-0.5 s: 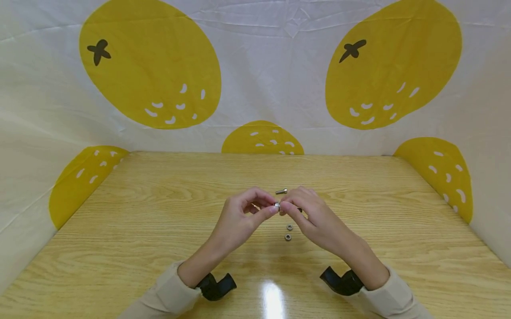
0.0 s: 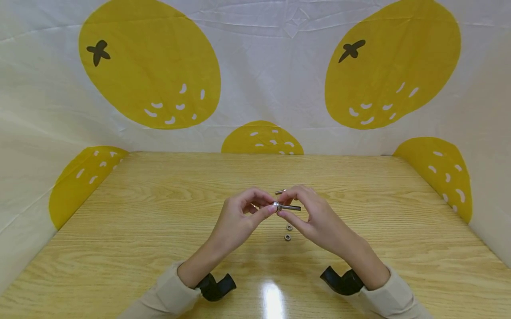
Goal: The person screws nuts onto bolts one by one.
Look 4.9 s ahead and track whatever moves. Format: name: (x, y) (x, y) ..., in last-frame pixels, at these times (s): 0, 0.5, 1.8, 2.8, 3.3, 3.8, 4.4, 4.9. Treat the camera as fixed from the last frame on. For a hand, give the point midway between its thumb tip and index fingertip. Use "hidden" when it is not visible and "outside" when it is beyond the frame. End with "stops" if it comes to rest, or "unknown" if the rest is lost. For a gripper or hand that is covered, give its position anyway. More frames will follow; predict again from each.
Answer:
long steel bolt: (287, 207) (287, 206) (287, 206) (256, 191) (244, 196) (242, 200) (241, 200) hidden
steel hex nut: (279, 206) (279, 205) (279, 205) (251, 191) (239, 196) (237, 201) (237, 201) hidden
left hand: (276, 207) (276, 208) (275, 207) (248, 192) (237, 196) (232, 201) (232, 198) (249, 203)
right hand: (279, 211) (280, 211) (278, 212) (294, 207) (296, 212) stops

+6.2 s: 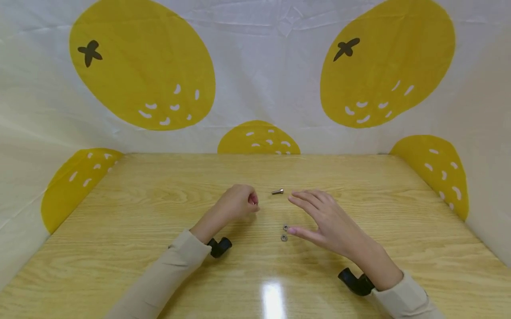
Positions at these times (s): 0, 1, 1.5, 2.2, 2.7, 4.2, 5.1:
steel hex nut: (285, 228) (285, 228) (285, 228) (284, 226) hidden (277, 205) (277, 206)
right hand: (289, 215) (290, 216) (286, 226) (284, 232) (286, 233) (279, 209) (279, 212)

